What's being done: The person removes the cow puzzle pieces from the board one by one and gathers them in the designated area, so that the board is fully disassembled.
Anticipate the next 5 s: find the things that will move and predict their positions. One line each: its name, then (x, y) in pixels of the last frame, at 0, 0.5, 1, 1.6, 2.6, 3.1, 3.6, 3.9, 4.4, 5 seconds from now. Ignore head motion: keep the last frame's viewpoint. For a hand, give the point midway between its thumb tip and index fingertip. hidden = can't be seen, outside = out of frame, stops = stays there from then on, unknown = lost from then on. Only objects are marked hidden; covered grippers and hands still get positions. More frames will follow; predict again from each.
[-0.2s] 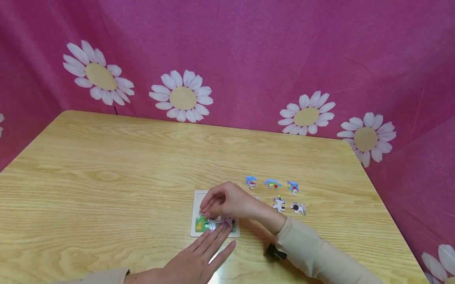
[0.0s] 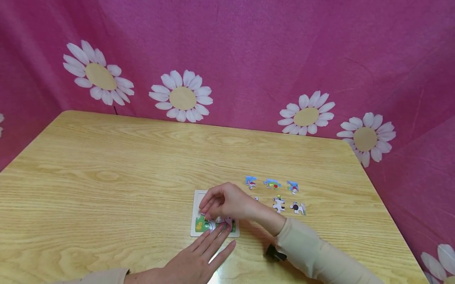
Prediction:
green and yellow corner puzzle piece: (201, 224) (202, 225) (220, 212) (256, 221) (257, 229) stops
left hand: (234, 261) (234, 260) (233, 261) (233, 262) (234, 261) (236, 263) (243, 263) stops
right hand: (208, 210) (206, 218) (223, 205) (256, 212) (258, 215) (243, 210) (219, 211) (216, 214) (216, 215) (218, 219)

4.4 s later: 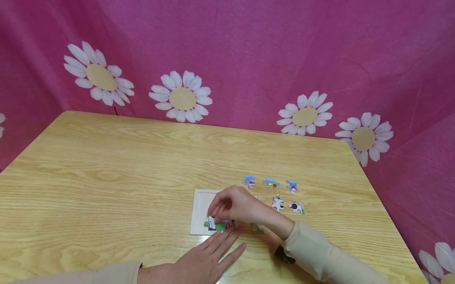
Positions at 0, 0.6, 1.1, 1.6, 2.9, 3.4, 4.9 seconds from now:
edge puzzle piece with cow legs on grass: (215, 224) (215, 223) (236, 217) (266, 220) (280, 228) stops
right hand: (216, 214) (217, 218) (237, 211) (265, 213) (276, 215) (248, 211) (231, 212)

